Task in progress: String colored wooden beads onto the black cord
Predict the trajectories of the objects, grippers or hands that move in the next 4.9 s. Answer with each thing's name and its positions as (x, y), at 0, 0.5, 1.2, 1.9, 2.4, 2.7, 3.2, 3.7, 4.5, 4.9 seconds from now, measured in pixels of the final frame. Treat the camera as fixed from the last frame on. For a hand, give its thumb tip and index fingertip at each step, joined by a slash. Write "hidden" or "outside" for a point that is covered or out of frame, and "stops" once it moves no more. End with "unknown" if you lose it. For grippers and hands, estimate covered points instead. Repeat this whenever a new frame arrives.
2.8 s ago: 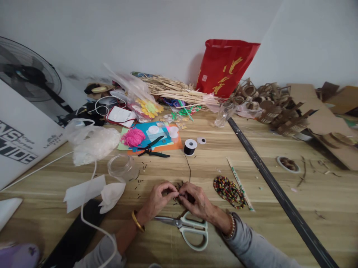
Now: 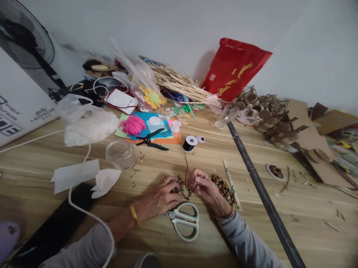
black beading cord: (186, 183) (186, 181) (187, 175) stops
left hand: (180, 202)/(183, 203) (178, 197)/(180, 200) (176, 193)/(177, 198) (178, 195)/(180, 200) (176, 190)/(177, 195) (178, 188)/(176, 189) stops
right hand: (196, 180)/(194, 181) (187, 183)/(187, 182) (181, 186)/(182, 189) (183, 183)/(183, 185) (183, 183)/(183, 186) (180, 187)/(180, 189) stops

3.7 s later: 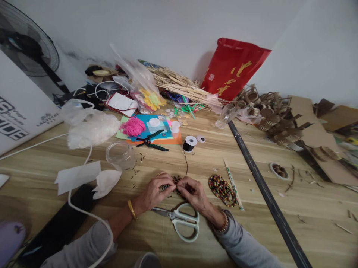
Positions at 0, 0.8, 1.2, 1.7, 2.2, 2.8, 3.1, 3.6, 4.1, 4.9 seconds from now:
left hand: (176, 186)/(174, 192) (176, 186)/(174, 191) (176, 186)/(174, 192) (175, 194)/(177, 174) (176, 196)/(180, 174) (180, 196)/(189, 182) (182, 195)/(188, 192) (180, 193)/(188, 189) (169, 181)/(168, 184) (165, 190)/(163, 195)
right hand: (177, 188)/(177, 189) (177, 189)/(176, 190) (177, 188)/(178, 191) (184, 181)/(185, 184) (186, 180)/(186, 183) (192, 176)/(191, 179) (194, 176)/(192, 178) (192, 176)/(191, 179) (188, 186)/(186, 188) (177, 198)/(175, 200)

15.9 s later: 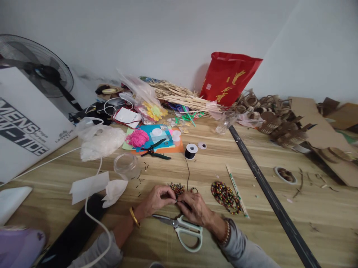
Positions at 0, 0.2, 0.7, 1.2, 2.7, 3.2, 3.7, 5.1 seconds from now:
left hand: (175, 202)/(174, 202) (175, 201)/(174, 202) (176, 200)/(174, 202) (177, 200)/(174, 203) (173, 197)/(172, 199) (173, 197)/(172, 199) (173, 196)/(173, 199) (177, 195)/(175, 198)

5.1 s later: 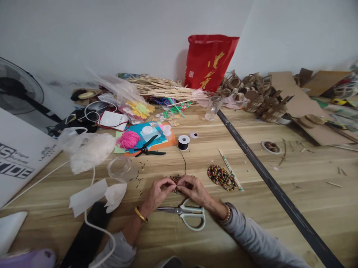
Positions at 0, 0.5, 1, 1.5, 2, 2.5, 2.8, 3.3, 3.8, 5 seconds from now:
left hand: (176, 186)/(175, 189) (174, 186)/(173, 190) (170, 190)/(170, 192) (169, 190)/(171, 193) (171, 188)/(171, 188) (173, 191)/(173, 191) stops
right hand: (176, 187)/(177, 189) (177, 187)/(178, 191) (183, 184)/(184, 186) (182, 185)/(183, 187) (177, 194)/(179, 195) stops

